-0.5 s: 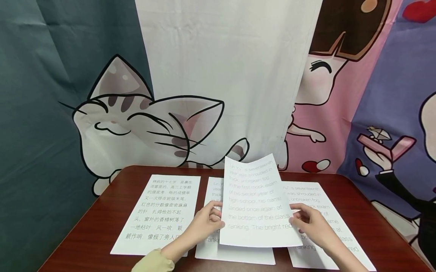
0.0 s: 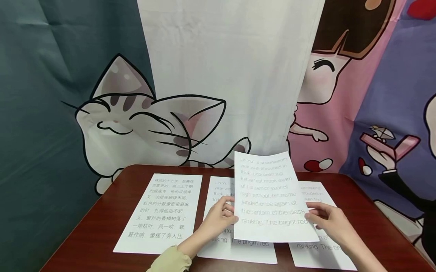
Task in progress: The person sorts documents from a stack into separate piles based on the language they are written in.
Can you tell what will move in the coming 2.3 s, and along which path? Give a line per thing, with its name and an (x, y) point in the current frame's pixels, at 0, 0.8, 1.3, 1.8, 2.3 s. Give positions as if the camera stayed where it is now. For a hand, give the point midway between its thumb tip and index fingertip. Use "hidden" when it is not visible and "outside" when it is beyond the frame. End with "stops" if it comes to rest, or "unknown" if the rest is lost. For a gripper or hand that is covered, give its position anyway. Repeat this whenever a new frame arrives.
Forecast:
white sheet with English text: (270, 196) (292, 189) (306, 193) (316, 203) (315, 210)
left hand: (237, 210) (258, 205) (275, 211) (287, 216) (288, 224)
right hand: (307, 211) (333, 204) (350, 204) (365, 213) (361, 217)

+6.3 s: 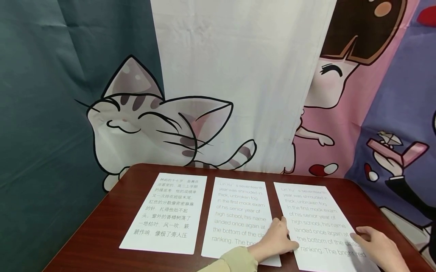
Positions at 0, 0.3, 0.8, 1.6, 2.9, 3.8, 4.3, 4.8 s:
left hand: (294, 236) (289, 228) (263, 215) (214, 221) (210, 230) stops

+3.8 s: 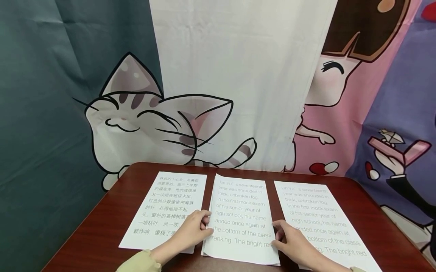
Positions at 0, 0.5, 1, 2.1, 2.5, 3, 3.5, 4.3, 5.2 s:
white sheet with English text: (240, 217) (240, 216) (241, 216) (246, 211) (257, 206) (269, 202) (286, 201) (310, 199) (322, 210)
left hand: (211, 225) (209, 225) (209, 227) (214, 221) (226, 216) (238, 213) (254, 211) (277, 211) (292, 221)
right hand: (272, 236) (273, 237) (273, 237) (279, 229) (287, 221) (299, 216) (319, 213) (346, 209) (369, 218)

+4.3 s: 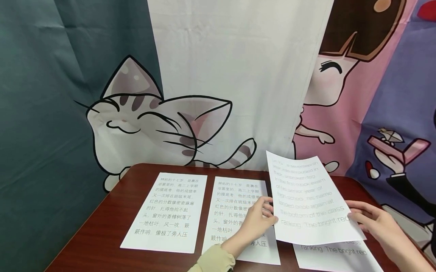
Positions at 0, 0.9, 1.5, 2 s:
white sheet with English text: (310, 198) (322, 209) (323, 216) (321, 218)
left hand: (277, 211) (292, 220) (294, 226) (293, 229)
right hand: (346, 208) (369, 217) (368, 221) (365, 222)

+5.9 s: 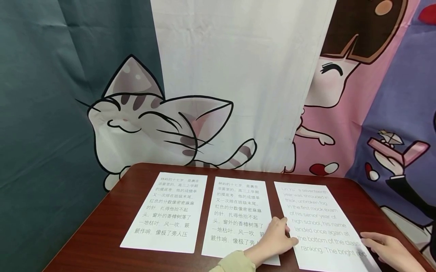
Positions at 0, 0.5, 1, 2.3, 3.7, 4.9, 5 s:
left hand: (294, 232) (281, 223) (263, 217) (213, 219) (211, 221) (214, 218) (213, 217)

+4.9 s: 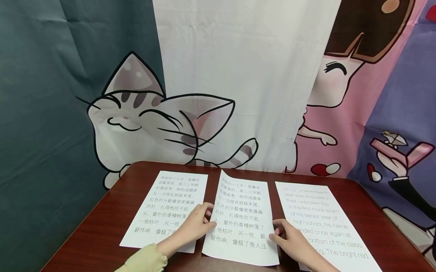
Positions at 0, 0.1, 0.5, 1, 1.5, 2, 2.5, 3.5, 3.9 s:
white sheet with Chinese text: (242, 217) (242, 217) (242, 217) (241, 218) (236, 213) (227, 205) (216, 198) (185, 195) (178, 192)
left hand: (214, 218) (213, 217) (211, 217) (211, 219) (203, 215) (193, 209) (181, 205) (152, 202) (145, 200)
right hand: (271, 231) (272, 231) (274, 234) (272, 237) (270, 235) (260, 228) (248, 217) (215, 210) (207, 209)

